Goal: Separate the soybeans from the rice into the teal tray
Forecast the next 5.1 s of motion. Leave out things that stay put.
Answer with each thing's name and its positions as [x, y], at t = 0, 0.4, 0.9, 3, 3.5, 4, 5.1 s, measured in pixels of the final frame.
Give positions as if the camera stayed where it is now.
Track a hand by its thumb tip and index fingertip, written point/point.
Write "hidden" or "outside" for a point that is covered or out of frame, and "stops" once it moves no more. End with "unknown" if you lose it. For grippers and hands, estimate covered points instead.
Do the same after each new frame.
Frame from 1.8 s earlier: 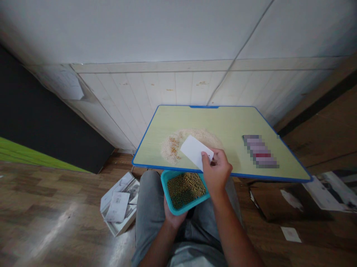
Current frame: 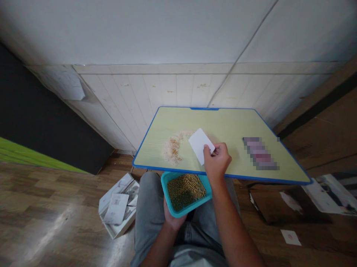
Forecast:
white plastic card: [201, 145] [193, 144] [201, 139] [187, 137] [182, 134] stops
right hand: [205, 145]/[209, 148] [199, 145]/[202, 148] [209, 138]/[214, 140] [190, 132]/[192, 131] [187, 131]/[185, 131] [191, 129]/[190, 129] [191, 131]/[189, 131]

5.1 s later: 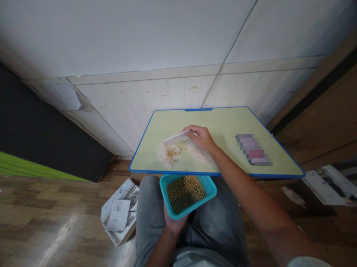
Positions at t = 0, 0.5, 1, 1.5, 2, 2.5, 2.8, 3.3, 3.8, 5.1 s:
white plastic card: [178, 138] [179, 142] [179, 142] [182, 140] [181, 139] [181, 140] [182, 142] [183, 146] [184, 147] [194, 152]
right hand: [184, 133]/[182, 133] [183, 135]/[183, 136] [184, 135]/[183, 136] [186, 133]/[185, 134] [185, 133]/[184, 134] [185, 133]/[184, 133] [185, 134]/[186, 134] [186, 136]/[186, 136] [187, 137]/[187, 136] [198, 142]/[196, 140]

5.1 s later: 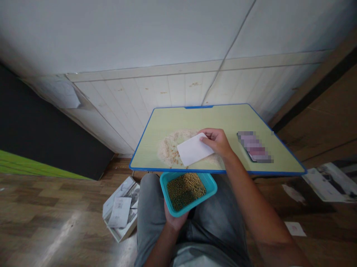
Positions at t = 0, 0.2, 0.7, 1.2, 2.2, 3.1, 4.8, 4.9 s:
white plastic card: [195, 149] [195, 150] [192, 148] [192, 150] [191, 152] [200, 148] [192, 158] [193, 157]
right hand: [198, 139]/[196, 137] [197, 139]/[195, 138] [195, 139]/[194, 137] [195, 140]/[194, 138] [193, 143]/[193, 140] [202, 138]/[201, 136] [199, 153]/[197, 151] [201, 153]/[199, 151]

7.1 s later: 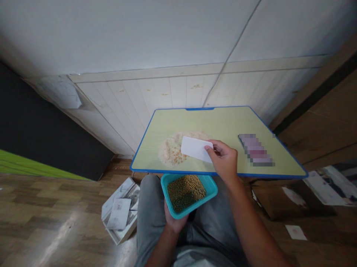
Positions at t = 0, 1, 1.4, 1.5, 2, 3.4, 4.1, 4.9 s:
white plastic card: [197, 149] [200, 155] [200, 157] [200, 157] [199, 161] [206, 153] [211, 151] [205, 148]
right hand: [206, 147]/[203, 145] [209, 151]/[207, 150] [209, 154]/[208, 152] [210, 154]/[208, 153] [209, 157]/[208, 157] [215, 152]/[215, 150] [219, 152]/[222, 148] [211, 147]/[213, 143]

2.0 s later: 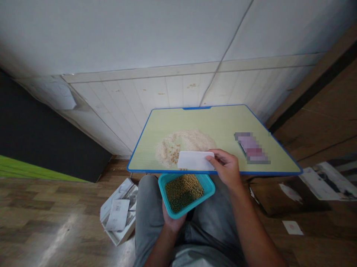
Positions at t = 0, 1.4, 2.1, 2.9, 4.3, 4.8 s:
white plastic card: [196, 160] [203, 152] [208, 150] [201, 147] [193, 152] [195, 151]
teal tray with soybeans: [186, 194] [186, 193] [191, 190] [191, 188] hidden hidden
right hand: [205, 155]/[205, 155] [212, 150]/[212, 149] [215, 151]/[219, 146] [207, 146]/[209, 142] [199, 149]/[201, 146] [202, 149]/[204, 145]

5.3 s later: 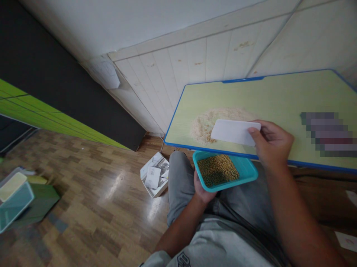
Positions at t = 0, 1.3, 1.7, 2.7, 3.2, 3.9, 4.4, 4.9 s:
white plastic card: [235, 132] [237, 136] [236, 138] [231, 139] [235, 137] [242, 131] [246, 128] [248, 128]
right hand: [247, 126]/[249, 124] [247, 130]/[250, 127] [246, 131]/[248, 129] [242, 134]/[242, 131] [246, 131]/[249, 129] [255, 125]/[258, 124] [259, 123]/[262, 123] [261, 124]/[264, 123]

